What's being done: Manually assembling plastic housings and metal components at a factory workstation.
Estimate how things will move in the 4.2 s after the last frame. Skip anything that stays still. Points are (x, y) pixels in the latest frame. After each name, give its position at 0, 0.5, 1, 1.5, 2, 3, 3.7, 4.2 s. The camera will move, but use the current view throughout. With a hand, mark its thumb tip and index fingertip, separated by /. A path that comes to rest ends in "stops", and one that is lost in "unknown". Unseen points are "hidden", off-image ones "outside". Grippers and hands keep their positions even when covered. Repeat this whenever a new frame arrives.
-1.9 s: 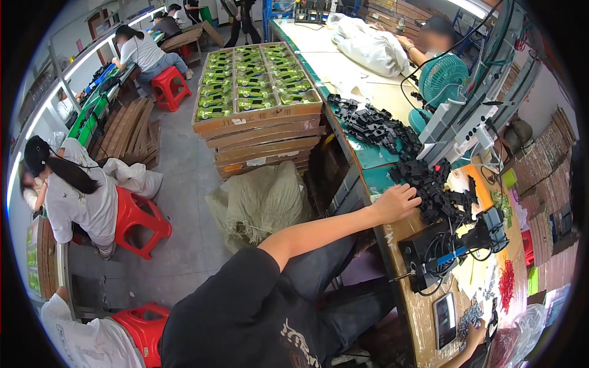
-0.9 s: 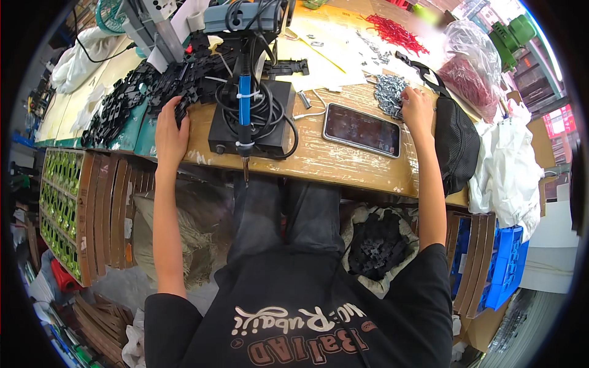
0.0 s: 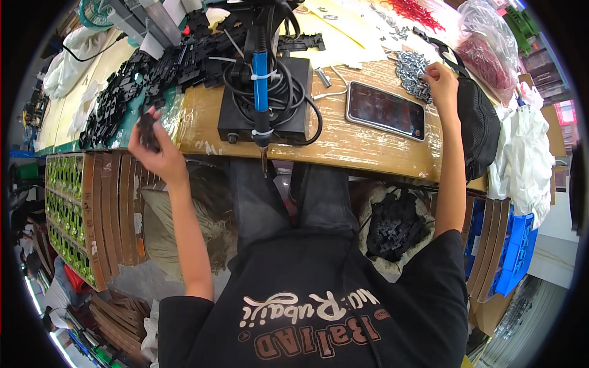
black plastic chassis housing: (148, 132) (220, 219) (253, 241) (265, 249) (269, 257) (271, 220) (274, 216) (275, 216)
small silver metal pin: hidden (362, 181) (307, 223) (310, 221) (311, 226) hidden hidden hidden
left hand: (159, 123)/(143, 117) (213, 218)/(221, 195) (278, 239)/(250, 210) (298, 243)/(277, 225) (299, 253)/(283, 235) (271, 198)/(266, 190) (275, 192)/(270, 186) (275, 193)/(270, 186)
right hand: (424, 76)/(429, 71) (366, 179)/(363, 171) (312, 225)/(313, 213) (317, 221)/(321, 201) (316, 227)/(316, 215) (289, 229)/(284, 213) stops

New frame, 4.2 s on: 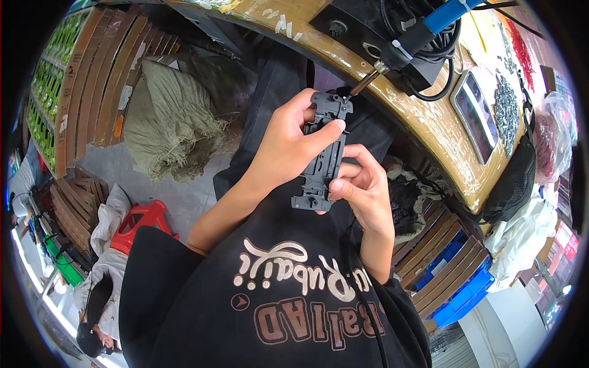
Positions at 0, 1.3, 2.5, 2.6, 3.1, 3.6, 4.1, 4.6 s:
black plastic chassis housing: hidden hidden hidden hidden outside hidden (222, 124) (243, 144)
left hand: (340, 126)/(334, 113) (339, 118)/(332, 106) (231, 16)/(231, 8) outside outside outside (238, 137)/(245, 120) (254, 159)/(262, 142)
right hand: (333, 182)/(333, 155) (331, 174)/(330, 147) (400, 243)/(405, 235) (394, 242)/(399, 237) (410, 229)/(417, 230) (502, 145)/(505, 141) (507, 142)/(506, 139) (539, 190)/(545, 184)

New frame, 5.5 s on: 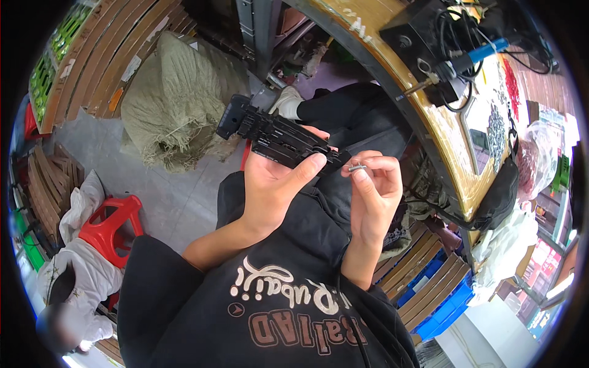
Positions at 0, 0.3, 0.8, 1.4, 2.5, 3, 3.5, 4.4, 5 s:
black plastic chassis housing: (281, 138) (308, 163) (321, 203) (319, 202) (359, 143) (366, 141) (362, 136) (366, 134) (364, 138)
small silver metal pin: (357, 168) (373, 187) (376, 210) (378, 199) hidden hidden hidden hidden hidden
left hand: (317, 160)/(315, 134) (341, 184)/(335, 158) (354, 218)/(350, 188) (346, 210)/(351, 177) (380, 128)/(375, 112) (387, 125)/(381, 110) (383, 120)/(378, 104) (387, 118)/(381, 101) (384, 124)/(378, 106)
right hand: (355, 173)/(367, 165) (368, 195)/(380, 188) (372, 216)/(384, 213) (372, 205)/(390, 196) (366, 176)/(371, 151) (375, 175)/(379, 149) (367, 176)/(374, 146) (374, 174)/(379, 143) (369, 179)/(376, 147)

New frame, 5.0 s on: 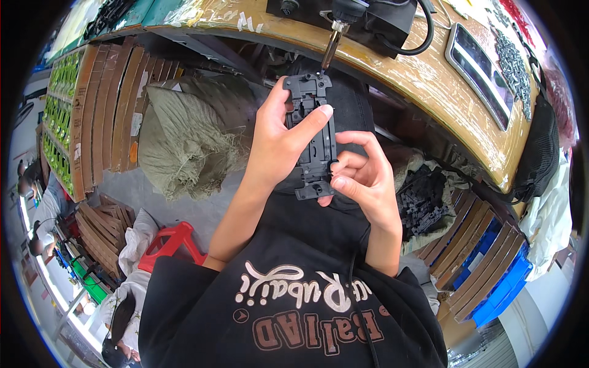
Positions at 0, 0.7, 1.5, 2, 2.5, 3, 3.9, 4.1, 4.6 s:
left hand: (329, 111)/(318, 92) (226, 106)/(231, 101) (217, 118)/(221, 115) (231, 109)/(234, 107) (224, 115)/(228, 113) (185, 104)/(189, 98) outside outside outside
right hand: (330, 182)/(337, 139) (412, 230)/(418, 227) (419, 183)/(426, 182) (419, 182)/(430, 180) (418, 195)/(426, 188) (481, 205)/(480, 196) (513, 85)/(513, 79) (512, 84)/(513, 79) (523, 88)/(529, 80)

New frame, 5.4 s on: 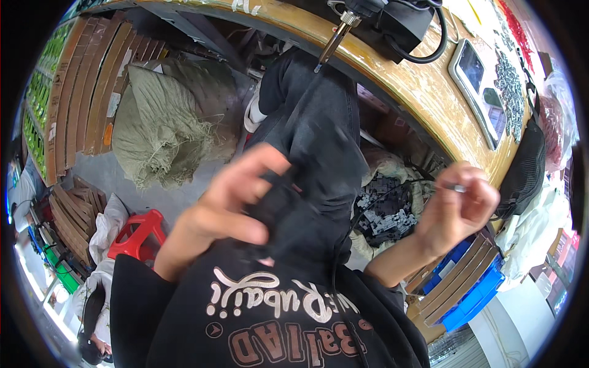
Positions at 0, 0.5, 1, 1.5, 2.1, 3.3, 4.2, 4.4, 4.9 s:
black plastic chassis housing: (276, 213) (324, 190) (329, 212) (336, 231) (352, 228) (303, 145) (297, 135) (298, 134) (300, 131)
small silver metal pin: (456, 188) (374, 192) (379, 187) (384, 208) (392, 213) hidden hidden hidden hidden
left hand: (262, 233)/(288, 155) (330, 171)/(332, 213) (337, 182)/(327, 238) (352, 225)/(328, 250) (356, 253)/(333, 248) (322, 139)/(320, 92) (320, 128)/(315, 86) (320, 126)/(316, 82) (323, 122)/(320, 75)
right hand: (446, 189)/(481, 182) (376, 191)/(405, 168) (379, 189)/(425, 153) (384, 206)/(434, 185) (385, 219)/(417, 204) (331, 196)/(334, 156) (321, 187)/(320, 152) (323, 186)/(323, 149) (328, 182)/(325, 148)

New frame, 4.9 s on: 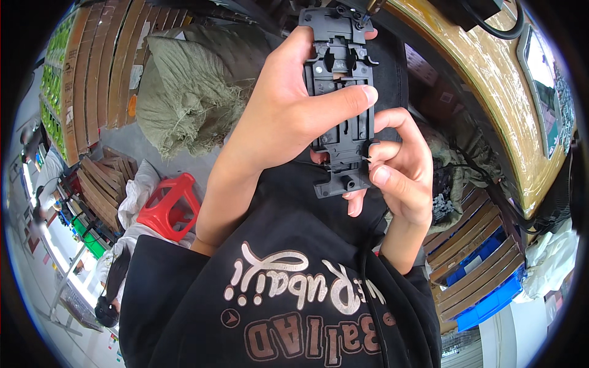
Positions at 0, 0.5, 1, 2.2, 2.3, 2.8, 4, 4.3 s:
black plastic chassis housing: (339, 103) (340, 101) (422, 173) hidden hidden hidden hidden hidden
open woven sack of black parts: (442, 186) (442, 186) (442, 186) (425, 191) (438, 199) (438, 203) (440, 204) (454, 219)
left hand: (368, 94)/(364, 34) (366, 96)/(363, 41) (321, 91)/(318, 72) (424, 166)/(422, 151) (427, 161)/(424, 145) (415, 147)/(403, 141) (428, 171)/(410, 165) (430, 181)/(410, 171)
right hand: (370, 169)/(369, 125) (370, 160)/(369, 125) (422, 194)/(428, 187) (455, 193)/(458, 192) (457, 190)/(460, 189) (486, 198)/(486, 199) (460, 237)/(459, 240) (432, 235)/(431, 238)

